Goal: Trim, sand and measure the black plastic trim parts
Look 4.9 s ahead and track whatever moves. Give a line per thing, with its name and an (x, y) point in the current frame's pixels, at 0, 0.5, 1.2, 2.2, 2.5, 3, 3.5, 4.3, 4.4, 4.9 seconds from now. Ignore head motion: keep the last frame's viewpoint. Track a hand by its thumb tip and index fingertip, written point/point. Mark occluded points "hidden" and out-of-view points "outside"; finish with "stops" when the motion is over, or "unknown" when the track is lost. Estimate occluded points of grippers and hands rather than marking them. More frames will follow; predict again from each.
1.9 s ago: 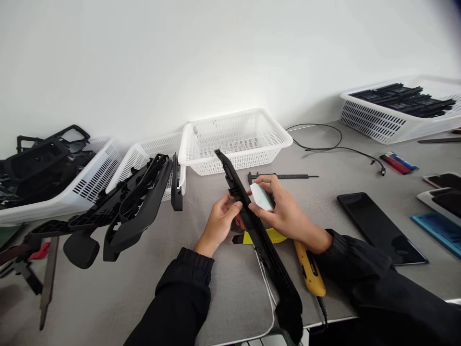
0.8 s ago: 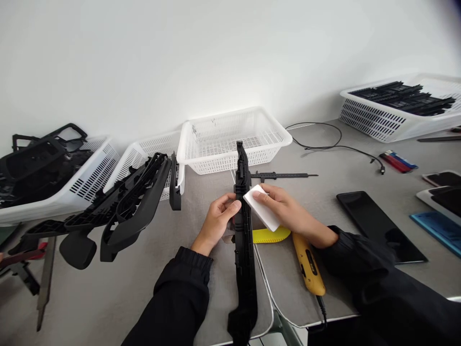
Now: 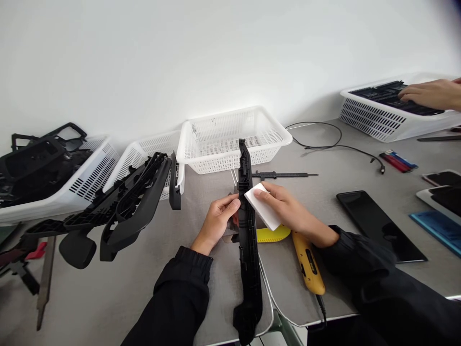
white and pale green sanding block: (261, 205) (263, 214) (261, 219) (262, 206) (264, 213) (263, 208) (267, 216) (270, 226) (269, 226) (272, 229)
right hand: (253, 191)/(262, 203) (249, 197)/(261, 208) (245, 206)/(260, 214) (253, 190)/(261, 202) (250, 194)/(261, 204) (251, 193)/(258, 202) (249, 202)/(258, 208) (250, 209)/(262, 217) stops

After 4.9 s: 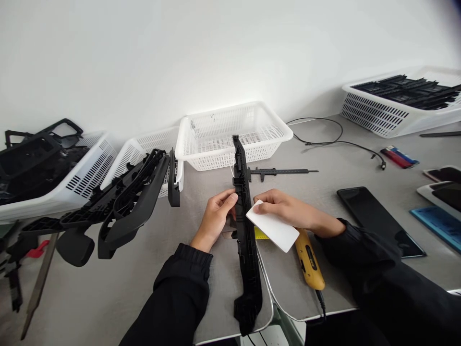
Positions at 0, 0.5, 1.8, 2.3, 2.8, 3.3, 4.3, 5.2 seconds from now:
white and pale green sanding block: (272, 226) (267, 215) (260, 210) (258, 218) (262, 215) (263, 204) (263, 216) (265, 209)
right hand: (250, 209)/(263, 216) (250, 200)/(263, 206) (251, 193)/(255, 205) (247, 201)/(265, 211) (248, 202)/(259, 208) (252, 189)/(256, 199) (246, 212)/(257, 214) (247, 204)/(258, 210)

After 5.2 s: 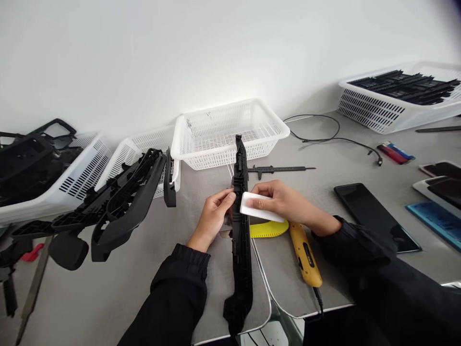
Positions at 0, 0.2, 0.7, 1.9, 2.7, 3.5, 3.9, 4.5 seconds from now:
long black plastic trim part: (241, 232) (241, 232) (239, 232) (239, 231) (236, 217) stops
white and pale green sanding block: (262, 208) (262, 204) (264, 202) (264, 194) (258, 216) stops
right hand: (244, 203)/(255, 209) (245, 200)/(255, 204) (245, 201)/(255, 205) (251, 185)/(259, 195) (242, 216)/(256, 205) (242, 216)/(255, 206) (242, 215)/(255, 206) (242, 211)/(256, 205)

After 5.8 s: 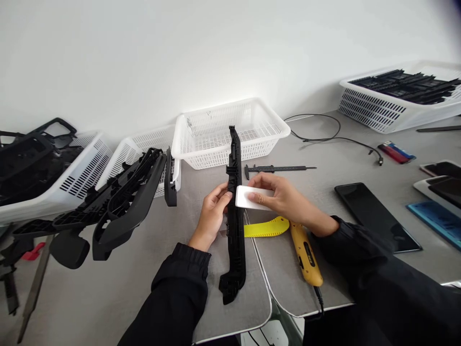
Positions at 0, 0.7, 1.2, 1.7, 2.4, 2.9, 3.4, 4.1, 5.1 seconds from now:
long black plastic trim part: (236, 213) (235, 213) (234, 212) (227, 207) (229, 210) (233, 211) (228, 209) (237, 215) (237, 216)
white and pale green sanding block: (255, 198) (257, 200) (258, 201) (252, 228) (251, 220) (255, 200) (253, 215) (261, 186) (259, 189)
left hand: (233, 192)/(235, 183) (232, 191)/(233, 182) (232, 191)/(233, 182) (222, 186)/(222, 178) (227, 188)/(228, 180) (230, 190)/(231, 181) (225, 187)/(225, 178) (237, 195)/(238, 185) (236, 195)/(236, 186)
right hand: (246, 195)/(250, 194) (247, 198)/(252, 197) (248, 199)/(252, 196) (246, 229)/(245, 223) (244, 220)/(246, 215) (246, 198)/(249, 196) (245, 214)/(248, 211) (254, 180)/(257, 179) (253, 185)/(255, 184)

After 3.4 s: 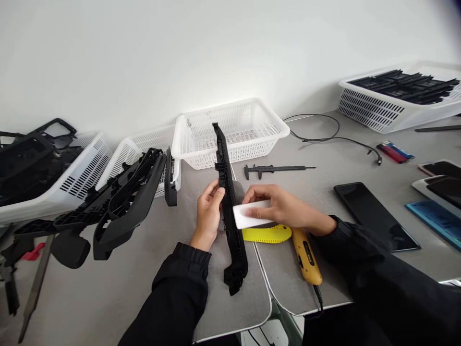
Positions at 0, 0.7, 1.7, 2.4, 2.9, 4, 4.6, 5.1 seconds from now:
long black plastic trim part: (228, 209) (237, 215) (237, 215) (236, 215) (228, 210) (231, 212) (227, 210) (231, 212)
white and pale green sanding block: (253, 214) (261, 186) (260, 189) (258, 195) (250, 231) (254, 204) (250, 236) (259, 179)
left hand: (225, 187)/(225, 178) (237, 194)/(238, 185) (236, 194)/(236, 185) (234, 194)/(234, 186) (225, 189)/(224, 182) (229, 191)/(228, 183) (222, 188)/(219, 182) (226, 189)/(226, 183)
right hand: (245, 214)/(248, 210) (255, 179)/(257, 179) (253, 184)/(255, 183) (250, 190)/(253, 190) (243, 229)/(247, 224) (245, 200)/(250, 200) (242, 235)/(245, 229) (263, 175)/(267, 151)

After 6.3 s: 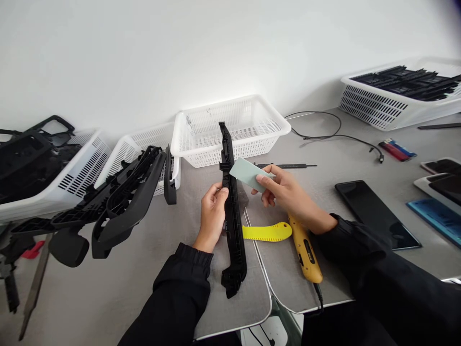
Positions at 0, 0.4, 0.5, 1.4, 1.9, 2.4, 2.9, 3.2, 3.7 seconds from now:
long black plastic trim part: (232, 209) (232, 209) (231, 209) (231, 208) (226, 205) (225, 205) stops
white and pale green sanding block: (251, 176) (251, 186) (252, 188) (252, 197) (247, 198) (246, 196) (245, 190) (245, 191) (245, 197)
left hand: (227, 187)/(231, 186) (227, 187)/(231, 186) (226, 187)/(230, 186) (226, 186)/(229, 188) (220, 185)/(223, 187) (220, 185)/(223, 187) (219, 185)/(221, 186) (220, 184)/(222, 186) (216, 183)/(221, 190)
right hand: (254, 175)/(261, 182) (254, 180)/(258, 184) (253, 180)/(257, 185) (252, 188)/(255, 192) (249, 187)/(252, 192) (248, 189)/(255, 193) (248, 190)/(255, 192) (248, 191)/(255, 193) (246, 194)/(254, 195)

